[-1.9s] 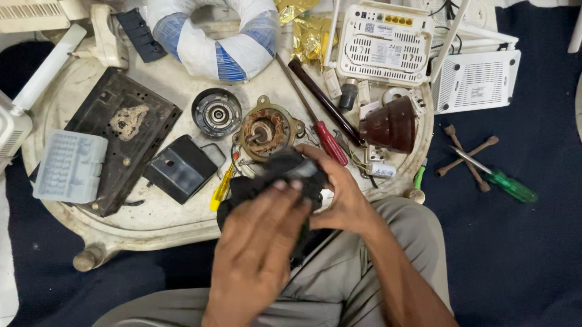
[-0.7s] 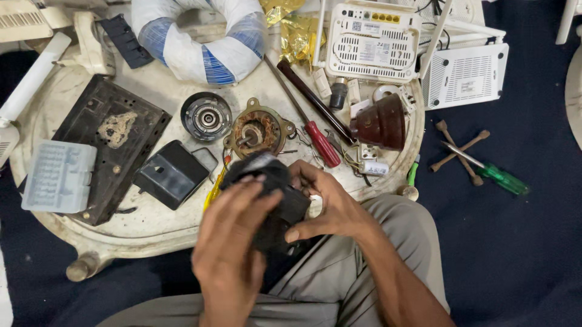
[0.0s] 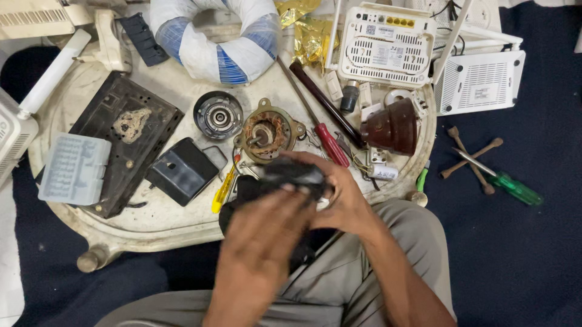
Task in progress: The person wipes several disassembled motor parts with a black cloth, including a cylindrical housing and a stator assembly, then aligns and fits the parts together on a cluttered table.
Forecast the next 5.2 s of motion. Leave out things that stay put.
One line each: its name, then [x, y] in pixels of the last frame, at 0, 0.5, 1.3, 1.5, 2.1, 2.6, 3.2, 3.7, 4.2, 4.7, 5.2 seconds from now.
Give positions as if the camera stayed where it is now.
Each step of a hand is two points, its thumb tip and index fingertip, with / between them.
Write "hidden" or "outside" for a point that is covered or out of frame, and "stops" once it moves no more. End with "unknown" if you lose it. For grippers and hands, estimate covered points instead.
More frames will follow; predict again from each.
black cloth: [277, 195] [292, 219] [247, 214] [283, 212] [248, 225] [218, 279] [281, 274] [273, 264] stops
black cylindrical motor housing: [300, 179] [298, 179] [309, 157] [305, 157] [318, 154] [335, 146] [336, 141] [340, 141] [333, 140] [336, 139] [331, 142]
copper-wound stator assembly: [267, 133] [267, 133] [267, 133] [267, 133] [267, 133] [267, 133] [267, 133] [267, 133] [267, 128] [263, 121] [262, 123]
left hand: [283, 233]/[300, 199] [264, 236]/[280, 199] [228, 208]/[203, 175] [308, 224]/[290, 182] [215, 216]/[203, 202] [162, 228]/[189, 223] [283, 212]/[274, 210] [247, 180]/[248, 168] [277, 158]/[244, 126] [268, 148]/[249, 123] [265, 145]/[242, 124]
right hand: [296, 225]/[284, 156] [300, 209]/[293, 158] [350, 133]/[302, 143] [340, 148]/[295, 151] [352, 133]/[295, 141] [375, 129]/[308, 141] [371, 127]/[317, 129] [370, 130]/[322, 127] [364, 126]/[321, 131] [368, 125]/[326, 131] [360, 124]/[320, 132]

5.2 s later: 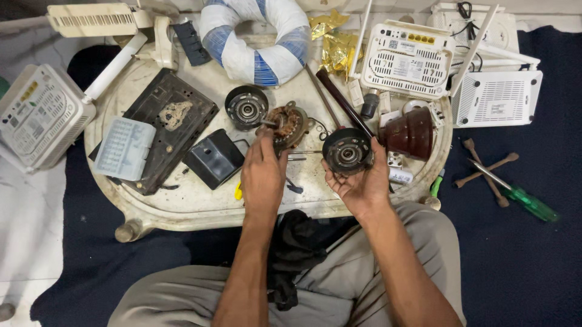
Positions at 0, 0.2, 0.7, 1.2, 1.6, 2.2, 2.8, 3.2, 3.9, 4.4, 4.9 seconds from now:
black cylindrical motor housing: [347, 152] [345, 153] [352, 148] [356, 143] [354, 146] [349, 146] [346, 149] [349, 150] [321, 165] [313, 175] [309, 175]
copper-wound stator assembly: [286, 126] [287, 129] [281, 133] [293, 149] [292, 164] [286, 164] [284, 170] [277, 169] [253, 160] [255, 160] [259, 160]
left hand: [286, 150]/[268, 129] [287, 150]/[269, 126] [271, 140]/[256, 128] [263, 165]/[266, 149] [269, 180]/[270, 166] [277, 172]/[278, 156] [274, 177]/[271, 158] [268, 178]/[262, 156] [252, 170]/[235, 155] [260, 172]/[239, 159] [266, 174]/[238, 156]
right hand: [376, 137]/[338, 143] [373, 138]/[336, 144] [384, 135]/[341, 138] [392, 131]/[339, 125] [390, 133]/[343, 126] [385, 130]/[340, 124] [389, 131]/[337, 132] [393, 140]/[336, 118] [348, 160]/[322, 128] [331, 170]/[318, 142] [327, 163]/[313, 144]

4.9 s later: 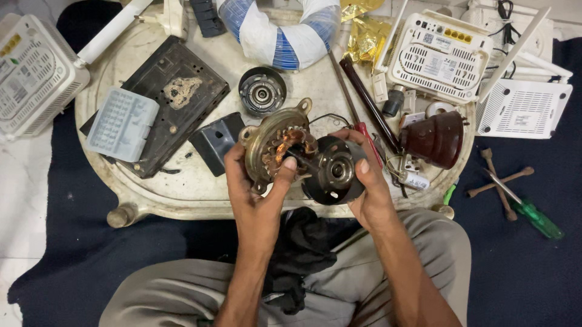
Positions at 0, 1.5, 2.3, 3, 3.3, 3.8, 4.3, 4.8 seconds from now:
black cylindrical motor housing: [335, 170] [330, 161] [333, 163] [331, 166] [329, 167] [368, 148] [383, 158] [371, 175]
copper-wound stator assembly: [280, 147] [301, 152] [314, 149] [314, 150] [314, 148] [319, 153] [317, 152] [308, 157]
left hand: [290, 164]/[258, 140] [281, 160]/[287, 144] [289, 163]/[300, 152] [287, 163]/[301, 152] [288, 164]/[300, 156] [291, 164]/[299, 164] [284, 160]/[294, 151] [332, 183]/[300, 154]
right hand: [363, 161]/[339, 134] [304, 188]/[353, 124] [298, 179]/[360, 127] [291, 186]/[356, 128] [292, 187]/[358, 134] [364, 170]/[390, 120] [407, 172]/[391, 122] [382, 202]/[379, 136]

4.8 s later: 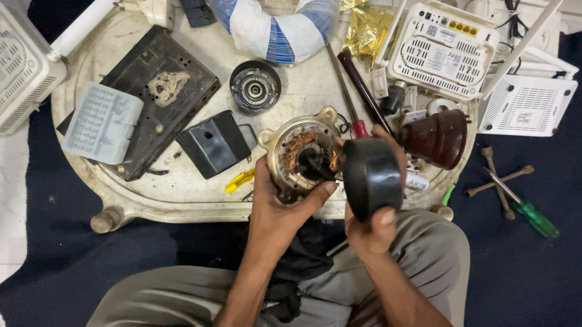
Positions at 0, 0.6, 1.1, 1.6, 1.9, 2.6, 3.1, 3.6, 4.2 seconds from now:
black cylindrical motor housing: [372, 178] [333, 189] [364, 177] [380, 163] [371, 165] [332, 166] [349, 160] [347, 161] [338, 167]
left hand: [329, 185]/[296, 152] [308, 176]/[285, 151] [304, 173]/[280, 149] [299, 170]/[281, 152] [305, 169]/[285, 149] [280, 162]/[294, 156] [291, 168]/[301, 155] [292, 167]/[302, 153] [287, 165]/[301, 156]
right hand: [385, 209]/[380, 135] [306, 217]/[360, 148] [372, 199]/[366, 136] [440, 166]/[379, 129] [406, 179]/[375, 127] [301, 193]/[354, 128] [321, 177]/[375, 122] [313, 181]/[372, 125] [301, 192]/[365, 127]

